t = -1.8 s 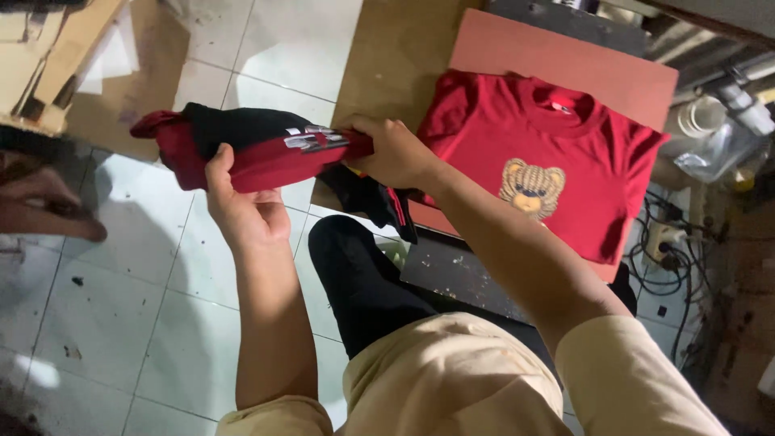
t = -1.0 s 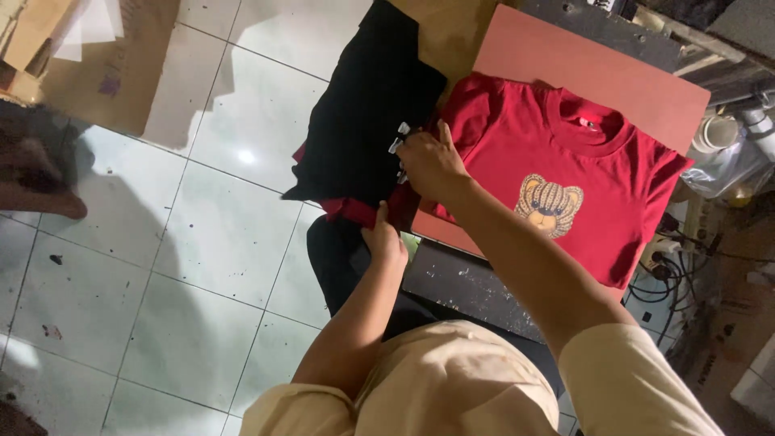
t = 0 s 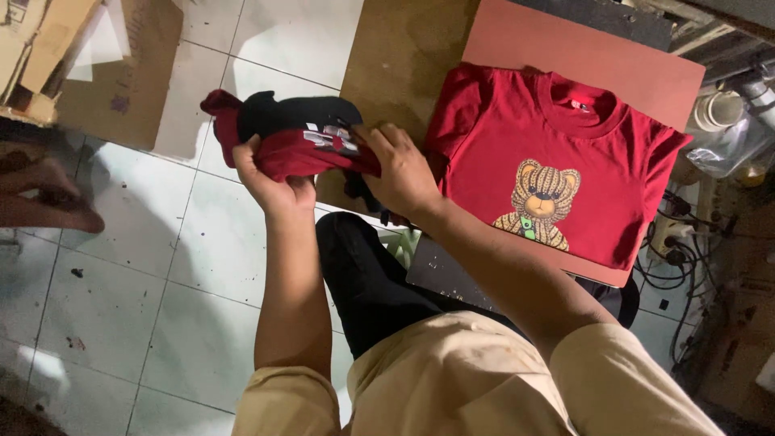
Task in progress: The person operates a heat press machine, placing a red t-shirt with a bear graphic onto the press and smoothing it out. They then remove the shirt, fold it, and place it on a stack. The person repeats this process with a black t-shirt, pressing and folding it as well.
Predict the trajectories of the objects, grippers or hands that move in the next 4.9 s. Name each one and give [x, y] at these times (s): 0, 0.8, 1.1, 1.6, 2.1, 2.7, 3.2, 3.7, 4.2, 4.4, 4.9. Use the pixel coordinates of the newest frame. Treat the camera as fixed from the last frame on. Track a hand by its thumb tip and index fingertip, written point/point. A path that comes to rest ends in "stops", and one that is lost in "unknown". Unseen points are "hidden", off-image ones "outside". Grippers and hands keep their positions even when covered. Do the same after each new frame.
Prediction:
red t-shirt with bear graphic: [552, 167] [552, 167] [552, 167] [552, 167] [552, 167] [557, 172] [555, 170] [553, 177] [593, 206] [638, 230] [625, 115]
stack of folded dark red shirts: [291, 148] [333, 178] [330, 178] [338, 191] stops
black t-shirt: [297, 116] [370, 128] [372, 131] [376, 141] stops
left hand: [257, 127]/[255, 123] [337, 164]/[297, 181] [364, 179]/[316, 179] [393, 187]/[367, 167] [440, 184]/[440, 167] [448, 189]/[436, 186] [454, 187]/[443, 184] [449, 199]/[436, 191] [464, 177]/[455, 167] [533, 197]/[506, 116] [532, 106]/[472, 88]
right hand: [363, 175]/[357, 129] [381, 202]/[373, 192] [382, 201]/[378, 193] [390, 194]/[391, 179] [514, 202]/[515, 188] [613, 245]/[649, 233] [612, 248]/[625, 248] [616, 266]/[628, 270] [732, 271]/[732, 271] outside [732, 190]/[756, 169]

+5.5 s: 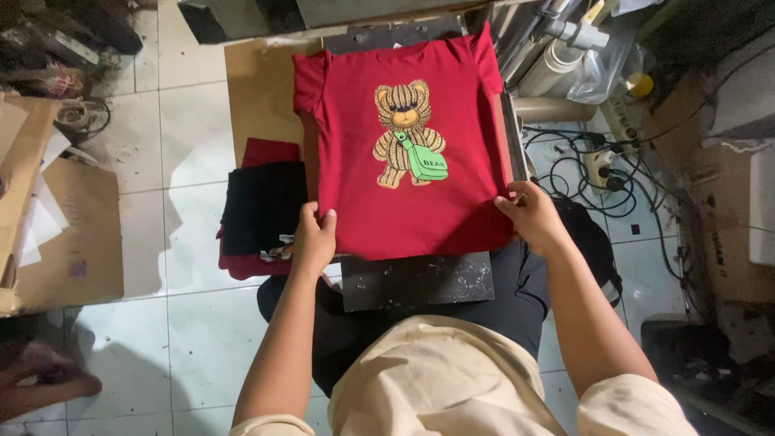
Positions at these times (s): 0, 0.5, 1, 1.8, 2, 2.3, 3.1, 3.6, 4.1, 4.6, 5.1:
red t-shirt with bear graphic: [406, 148] [408, 147] [407, 146] [400, 127] [398, 116] [398, 110] [326, 177] stops
heat press lid with blue cloth-wrapped handle: [351, 12] [351, 12] [351, 12] [351, 12] [351, 12] [351, 12] [351, 12] [351, 12] hidden hidden outside
left hand: [331, 207]/[319, 205] [358, 216]/[343, 192] [360, 258]/[332, 215] [355, 240]/[324, 202] [350, 214]/[319, 177] [355, 208]/[323, 167] [388, 186]/[375, 167] [365, 30]/outside unknown
right hand: [497, 199]/[507, 188] [484, 200]/[486, 184] [489, 251]/[500, 197] [485, 223]/[501, 186] [481, 198]/[496, 162] [478, 198]/[494, 152] [431, 178]/[434, 162] [438, 20]/outside unknown

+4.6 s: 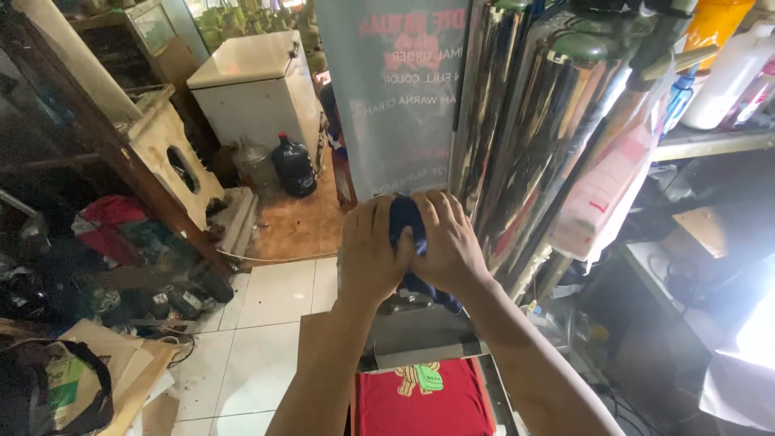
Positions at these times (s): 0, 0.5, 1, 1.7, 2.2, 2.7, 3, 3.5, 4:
heat press lid with blue cloth-wrapped handle: [408, 260] [417, 328] [419, 364] [421, 366] [420, 365] [419, 365] [419, 363] [420, 362] [419, 347]
left hand: [408, 227]/[392, 197] [418, 367]/[412, 341] outside/[419, 429] outside/[419, 431] outside/[418, 432] outside/[420, 424] outside/[420, 425] outside/[421, 423] [420, 410]/[416, 381]
right hand: [407, 236]/[414, 193] [438, 373]/[432, 335] [443, 434]/[441, 425] [442, 434]/[441, 431] outside/[441, 428] outside/[440, 426] outside/[440, 428] outside/[439, 422] [445, 408]/[441, 380]

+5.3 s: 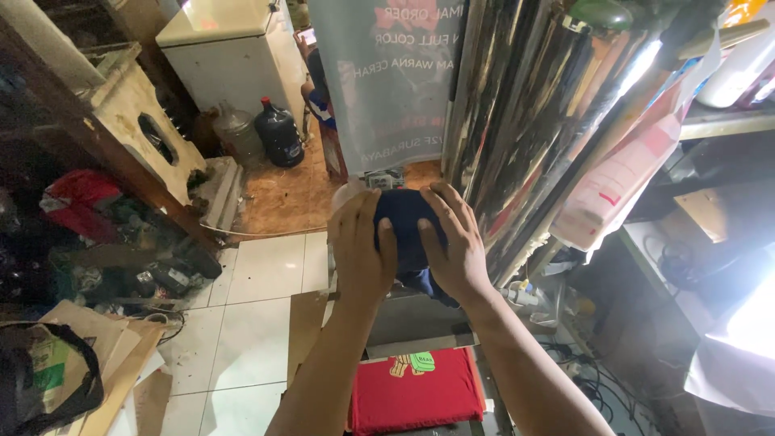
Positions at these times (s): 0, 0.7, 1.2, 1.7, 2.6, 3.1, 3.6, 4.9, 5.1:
red t-shirt with bear graphic: [415, 385] [415, 385] [415, 385] [410, 379] [412, 399] [411, 417] outside [407, 388] [408, 390]
heat press lid with blue cloth-wrapped handle: [408, 266] [405, 287] stops
left hand: [383, 218]/[379, 188] [400, 380]/[402, 366] [378, 413]/[373, 397] [354, 385]/[349, 385] [357, 397]/[351, 397] [343, 395]/[343, 394] [338, 406]/[335, 401] [351, 420]/[351, 416] [351, 423]/[352, 421]
right hand: [423, 219]/[424, 189] [439, 365]/[436, 356] [445, 397]/[445, 382] [465, 375]/[469, 370] [466, 380]/[473, 382] [475, 382]/[476, 383] [488, 392]/[488, 387] [475, 407]/[475, 403] [477, 409]/[477, 406]

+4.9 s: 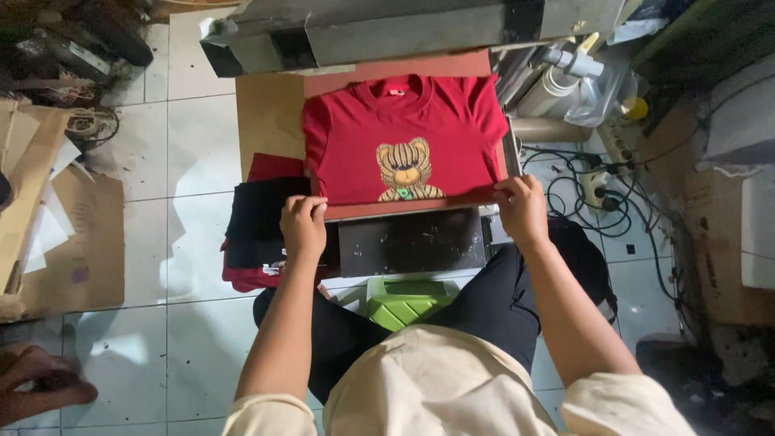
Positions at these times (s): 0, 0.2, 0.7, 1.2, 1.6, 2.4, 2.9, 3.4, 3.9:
red t-shirt with bear graphic: [406, 143] [405, 148] [406, 174] [410, 147] [405, 149] [406, 144] [408, 147] [413, 166] [410, 168]
left hand: [324, 208]/[323, 203] [324, 213]/[324, 210] [326, 234]/[327, 232] [338, 146]/[324, 125] [325, 148]/[313, 148] [371, 164]/[362, 150] [337, 182]/[334, 173] [348, 200]/[329, 185] [346, 171]/[337, 152]
right hand: [498, 195]/[500, 189] [500, 198]/[501, 193] [509, 216]/[505, 211] [484, 143]/[488, 130] [481, 126]/[493, 102] [484, 146]/[506, 125] [496, 160]/[509, 158] [466, 193]/[470, 178] [474, 163]/[469, 135]

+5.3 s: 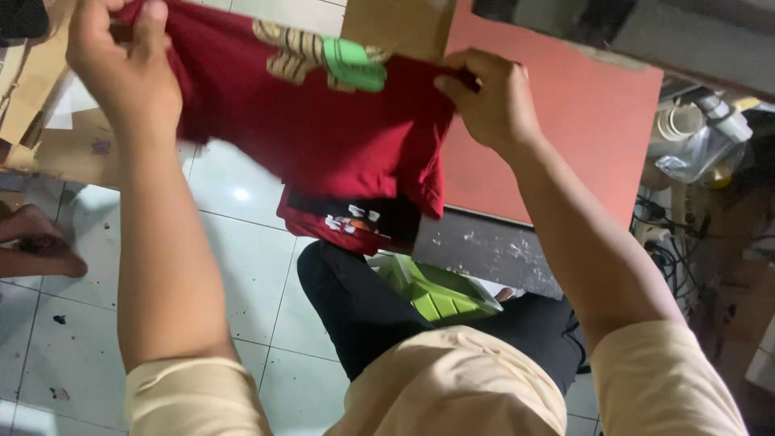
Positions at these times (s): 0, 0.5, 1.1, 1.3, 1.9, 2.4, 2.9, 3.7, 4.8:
red t-shirt with bear graphic: [312, 103] [323, 28] [345, 22] [347, 27] [377, 81] stops
black t-shirt: [357, 211] [357, 211] [357, 211] [357, 211] [362, 170] [364, 180] [423, 248] [597, 354] [721, 390]
left hand: [150, 5]/[139, 11] outside outside [241, 42]/[243, 31] [343, 155]/[325, 138] [319, 162]/[307, 163] [394, 223]/[398, 207] [504, 296]/[506, 284] [528, 291]/[525, 244]
right hand: [442, 82]/[441, 69] [428, 25]/[421, 15] outside [446, 45]/[437, 44] [423, 135]/[426, 133] [416, 188]/[417, 186] [374, 231]/[371, 137] [606, 284]/[621, 268] [755, 269]/[738, 280]

